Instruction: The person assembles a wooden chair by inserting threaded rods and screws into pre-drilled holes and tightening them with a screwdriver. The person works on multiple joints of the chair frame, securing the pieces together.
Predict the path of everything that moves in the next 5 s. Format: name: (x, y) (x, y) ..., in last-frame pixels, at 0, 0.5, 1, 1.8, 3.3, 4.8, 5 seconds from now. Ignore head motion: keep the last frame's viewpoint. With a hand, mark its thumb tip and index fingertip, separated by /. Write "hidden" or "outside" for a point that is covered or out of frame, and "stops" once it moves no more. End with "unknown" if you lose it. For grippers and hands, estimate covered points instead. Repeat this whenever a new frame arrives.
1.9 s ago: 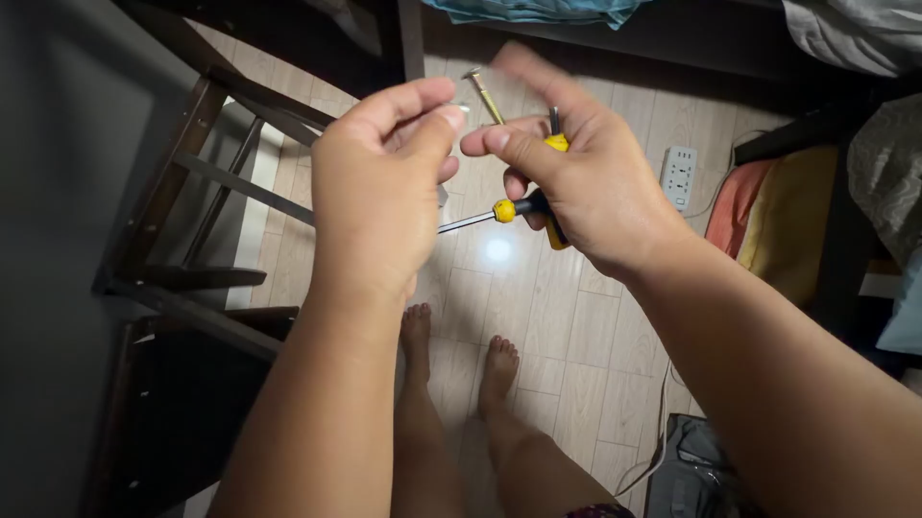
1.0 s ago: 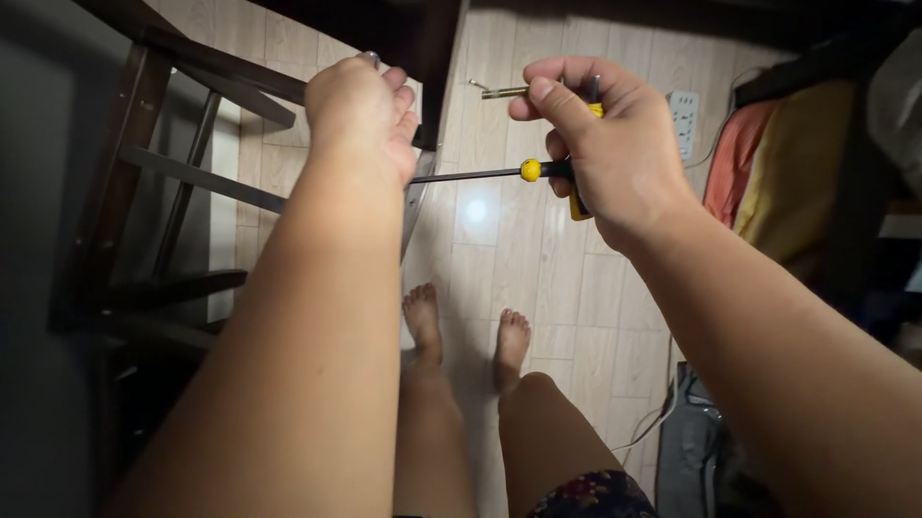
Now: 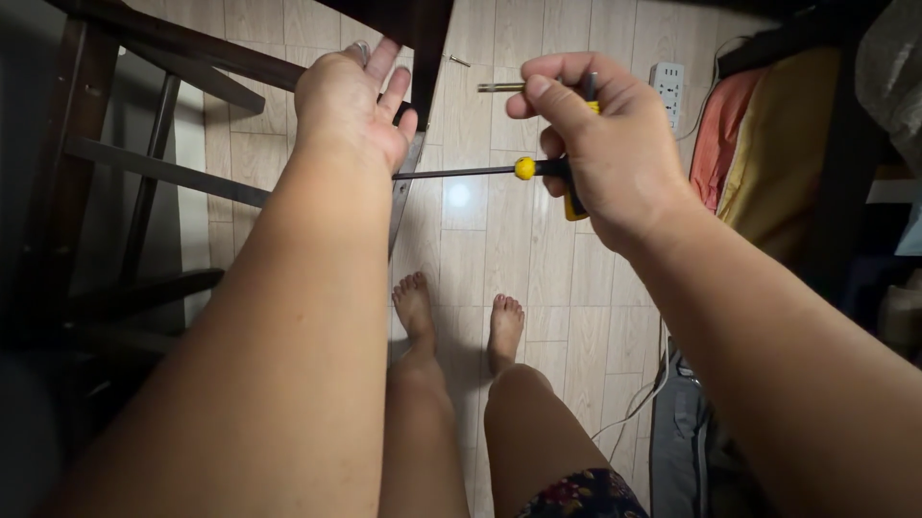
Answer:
yellow and black T-handle hex screwdriver: (546, 167) (548, 170) (530, 154) (473, 153) (503, 147) stops
long brass bolt: (509, 88) (503, 86) (467, 76) (418, 102) (460, 84) (469, 82) (470, 80)
small silver barrel nut: (359, 49) (383, 68) (346, 86) (284, 38) hidden hidden hidden
left hand: (350, 60)/(369, 48) (372, 73)/(382, 65) (325, 81)/(340, 78) (273, 45)/(280, 39) (371, 81)/(374, 69) (377, 73)/(371, 67) (361, 70)/(367, 72)
right hand: (534, 83)/(528, 80) (526, 91)/(516, 77) (489, 81)/(486, 75) (446, 109)/(435, 94) (483, 99)/(472, 74) (492, 90)/(488, 82) (487, 92)/(492, 81)

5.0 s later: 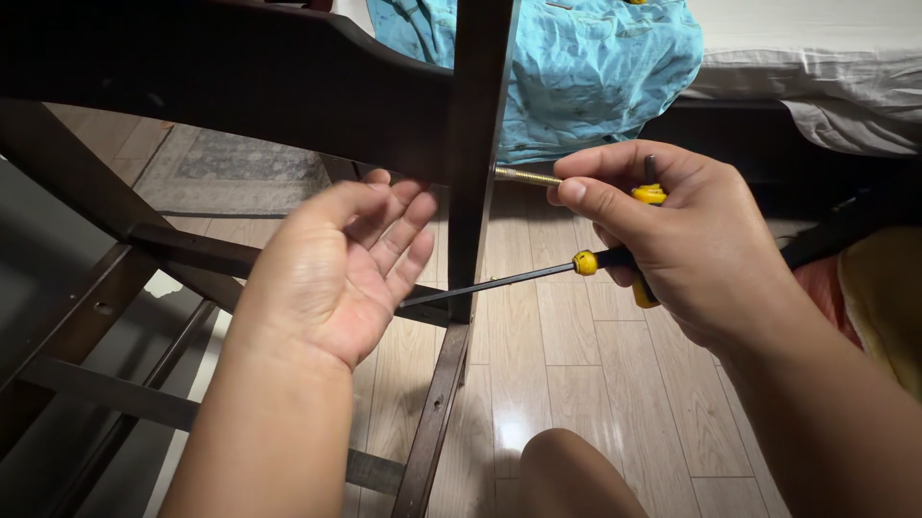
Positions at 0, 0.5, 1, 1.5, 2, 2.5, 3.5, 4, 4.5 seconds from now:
yellow and black T-handle hex screwdriver: (605, 259) (584, 262) (573, 262) (544, 259) (550, 258) (538, 253) (527, 269) (536, 269) (530, 277)
long brass bolt: (532, 177) (511, 178) (505, 193) (484, 186) (493, 174) (486, 171) (488, 191) (486, 191) (478, 192)
left hand: (375, 179)/(385, 188) (352, 62)/(379, 187) (397, 83)/(417, 143) (404, 62)/(409, 134) (403, 49)/(413, 143) (401, 49)/(421, 140) (391, 67)/(413, 158) (381, 72)/(415, 159) (377, 55)/(423, 160)
right hand: (563, 183)/(562, 179) (534, 192)/(542, 179) (526, 198)/(541, 198) (504, 187)/(517, 190) (509, 171)/(518, 200) (503, 169)/(502, 172) (503, 164)/(491, 216) (492, 199)/(492, 190) (482, 209)/(486, 184)

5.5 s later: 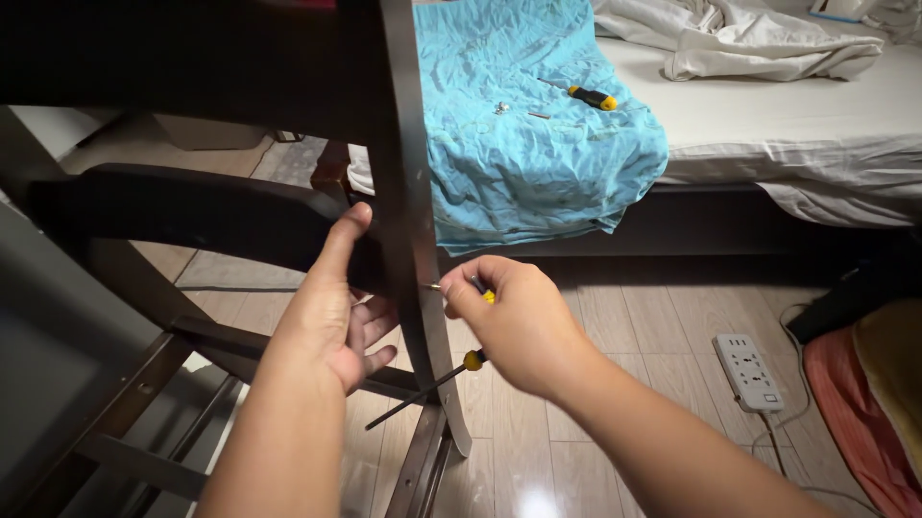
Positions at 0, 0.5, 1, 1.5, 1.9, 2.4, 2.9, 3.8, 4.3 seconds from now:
yellow and black T-handle hex screwdriver: (480, 355) (471, 343) (561, 344) (649, 297) (632, 299) (635, 279) (636, 311) (623, 280) (626, 296)
left hand: (360, 211)/(383, 274) (353, 205)/(372, 273) (360, 201)/(372, 249) (357, 196)/(366, 241) (349, 192)/(373, 236) (347, 189)/(355, 235) (349, 196)/(358, 240) (346, 196)/(351, 253) (347, 197)/(348, 257)
right hand: (447, 286)/(451, 301) (437, 275)/(443, 291) (533, 299)/(524, 300) (660, 218)/(633, 238) (641, 224)/(616, 245) (641, 190)/(621, 214) (650, 279)/(647, 261) (669, 271)/(661, 294) (692, 312)/(639, 309)

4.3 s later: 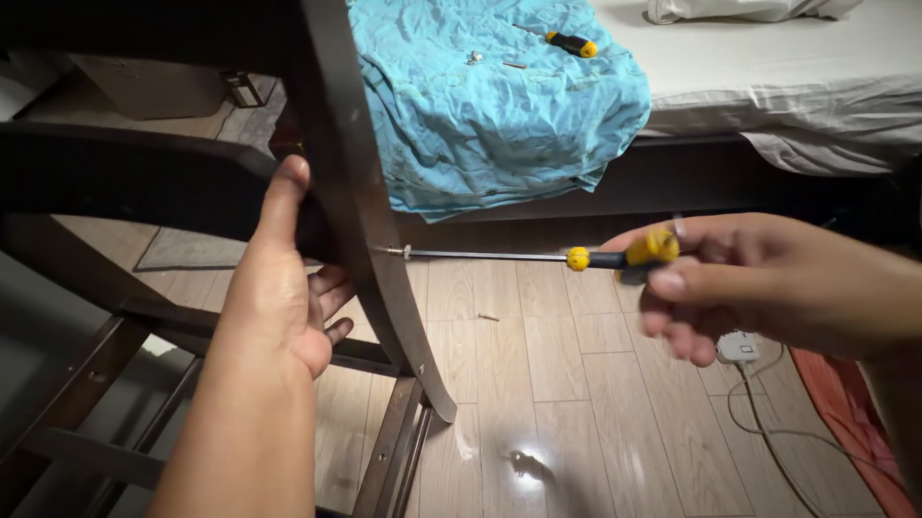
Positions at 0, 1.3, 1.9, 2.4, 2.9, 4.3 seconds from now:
yellow and black T-handle hex screwdriver: (601, 259) (591, 272) (600, 271) (602, 281) (599, 277) (599, 286)
left hand: (293, 167)/(311, 235) (281, 172)/(323, 230) (292, 183)/(314, 248) (289, 177)/(327, 229) (280, 176)/(322, 227) (272, 180)/(324, 221)
right hand: (667, 272)/(615, 272) (657, 250)/(591, 252) (651, 244)/(628, 223) (648, 253)/(635, 270) (650, 325)/(621, 270) (654, 345)/(610, 256)

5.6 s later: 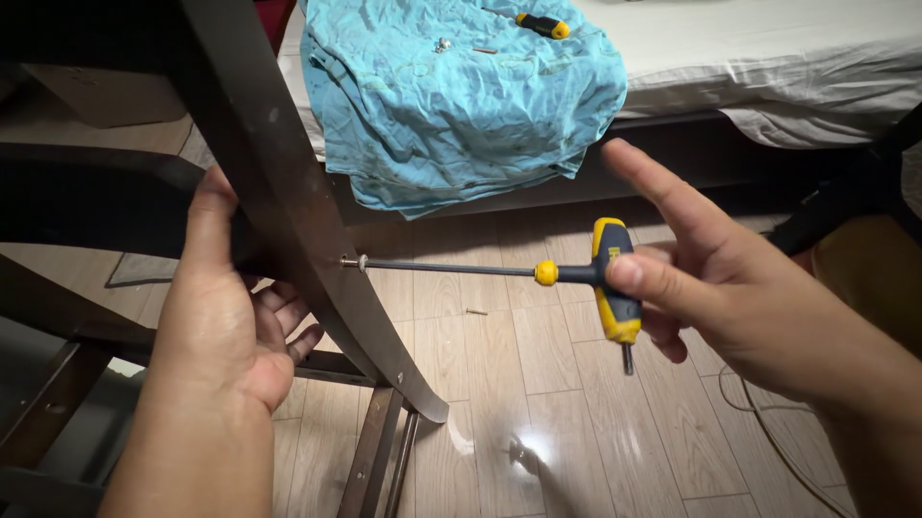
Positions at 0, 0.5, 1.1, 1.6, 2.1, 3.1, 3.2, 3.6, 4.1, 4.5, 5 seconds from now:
yellow and black T-handle hex screwdriver: (569, 273) (570, 258) (568, 256) (567, 267) (564, 259) (560, 259) (558, 259) (575, 245) (543, 250) (547, 281) (589, 273)
long brass bolt: (354, 262) (353, 262) (352, 260) (353, 264) (348, 263) (348, 258) (349, 257) (365, 247) (333, 257) (338, 261) (342, 262)
left hand: (207, 172)/(285, 211) (205, 172)/(283, 209) (212, 175)/(284, 210) (211, 174)/(285, 213) (208, 177)/(283, 215) (208, 173)/(283, 212) (203, 171)/(281, 205) (205, 217)/(267, 275) (200, 187)/(267, 262) (213, 189)/(278, 261) (220, 193)/(277, 257)
right hand: (617, 263)/(589, 234) (623, 283)/(592, 262) (638, 250)/(586, 225) (638, 251)/(613, 241) (620, 271)/(601, 260) (605, 288)/(582, 268) (593, 282)/(563, 247) (602, 264)/(584, 233) (584, 274)/(570, 170) (592, 327)/(563, 332) (584, 251)/(589, 263)

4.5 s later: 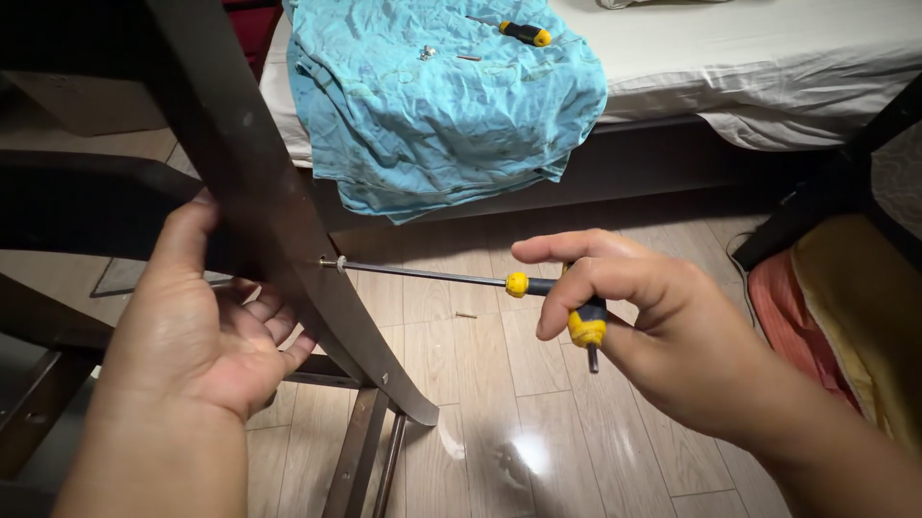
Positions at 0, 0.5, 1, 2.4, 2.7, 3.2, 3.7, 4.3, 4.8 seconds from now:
yellow and black T-handle hex screwdriver: (539, 286) (579, 278) (397, 304) (400, 304) (404, 304) stops
long brass bolt: (333, 263) (338, 264) (353, 260) (339, 257) (341, 257) stops
left hand: (212, 189)/(274, 262) (219, 193)/(272, 259) (226, 193)/(294, 252) (279, 299)/(284, 269) (267, 302)/(270, 281) (286, 301)/(279, 282) (284, 286)/(289, 262) (279, 286)/(282, 272) (194, 196)/(290, 239)
right hand: (581, 332)/(553, 336) (574, 257)/(579, 269) (342, 224)/(353, 255) (341, 257)/(350, 257) (344, 256)/(353, 257) stops

